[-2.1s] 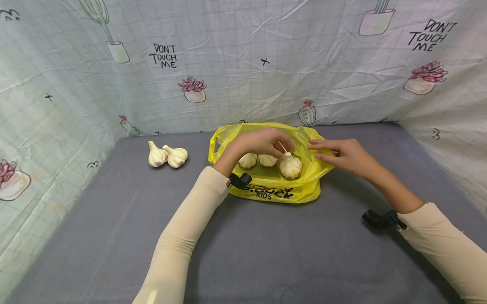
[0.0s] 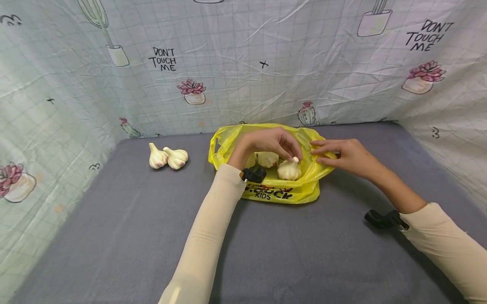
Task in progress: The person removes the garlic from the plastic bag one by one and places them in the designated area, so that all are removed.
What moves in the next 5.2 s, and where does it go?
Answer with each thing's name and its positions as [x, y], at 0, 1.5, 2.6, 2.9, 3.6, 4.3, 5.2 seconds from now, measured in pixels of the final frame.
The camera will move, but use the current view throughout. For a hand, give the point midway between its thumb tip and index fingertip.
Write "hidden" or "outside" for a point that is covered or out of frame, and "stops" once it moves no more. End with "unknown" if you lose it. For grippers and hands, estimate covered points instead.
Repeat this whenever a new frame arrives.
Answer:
white garlic bulb: [289, 171] [286, 161] [260, 155] [257, 155] [248, 156] [222, 155] [198, 152]
left hand: [296, 160] [293, 152] [267, 147] [264, 147] [256, 146] [226, 147] [202, 144]

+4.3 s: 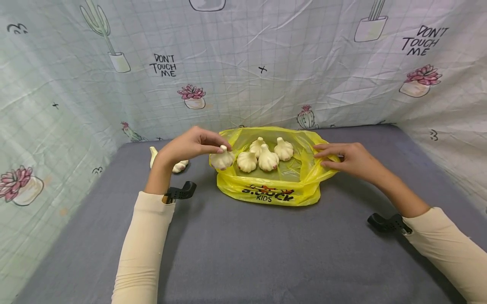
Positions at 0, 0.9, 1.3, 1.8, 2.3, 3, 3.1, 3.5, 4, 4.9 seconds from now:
white garlic bulb: [221, 159] [198, 156] [195, 156] [196, 156] [198, 161] [200, 157] [199, 158] stops
left hand: [226, 151] [201, 147] [196, 146] [197, 147] [200, 152] [200, 150] [199, 149] [197, 151] [195, 151] [223, 142]

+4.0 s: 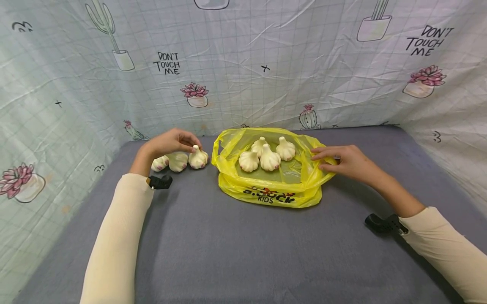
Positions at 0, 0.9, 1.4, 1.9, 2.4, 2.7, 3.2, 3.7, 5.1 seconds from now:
left hand: [197, 149] [225, 140] [242, 140] [250, 145] [255, 151] [257, 151] [259, 153] [257, 156] [250, 155]

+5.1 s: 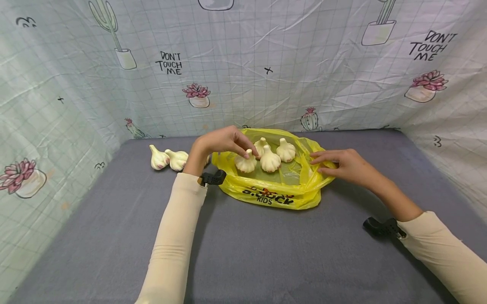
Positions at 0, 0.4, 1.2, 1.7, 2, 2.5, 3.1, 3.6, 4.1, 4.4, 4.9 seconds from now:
white garlic bulb: [246, 162] [242, 163] [229, 166] [222, 170] [215, 171] [202, 174] [186, 177] [170, 183] [155, 184] [151, 182] [145, 182]
left hand: [252, 157] [248, 157] [235, 161] [226, 165] [219, 167] [204, 169] [186, 170] [168, 175] [156, 175] [151, 172] [146, 171]

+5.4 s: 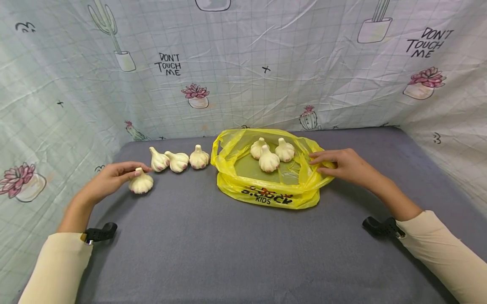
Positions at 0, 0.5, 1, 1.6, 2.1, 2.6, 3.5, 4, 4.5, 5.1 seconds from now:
left hand: [143, 171] [145, 171] [148, 170] [145, 164] [165, 164] [181, 166] [210, 162] [229, 154] [248, 149] [258, 149]

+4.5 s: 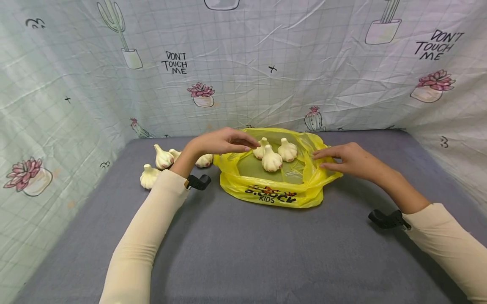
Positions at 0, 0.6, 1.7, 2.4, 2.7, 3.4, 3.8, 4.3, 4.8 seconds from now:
white garlic bulb: [272, 160] [272, 160] [276, 165] [276, 166] [273, 169] [270, 171] [269, 169] [267, 165] [251, 161]
left hand: [253, 149] [263, 150] [282, 158] [283, 158] [279, 162] [272, 163] [272, 162] [270, 157] [258, 151]

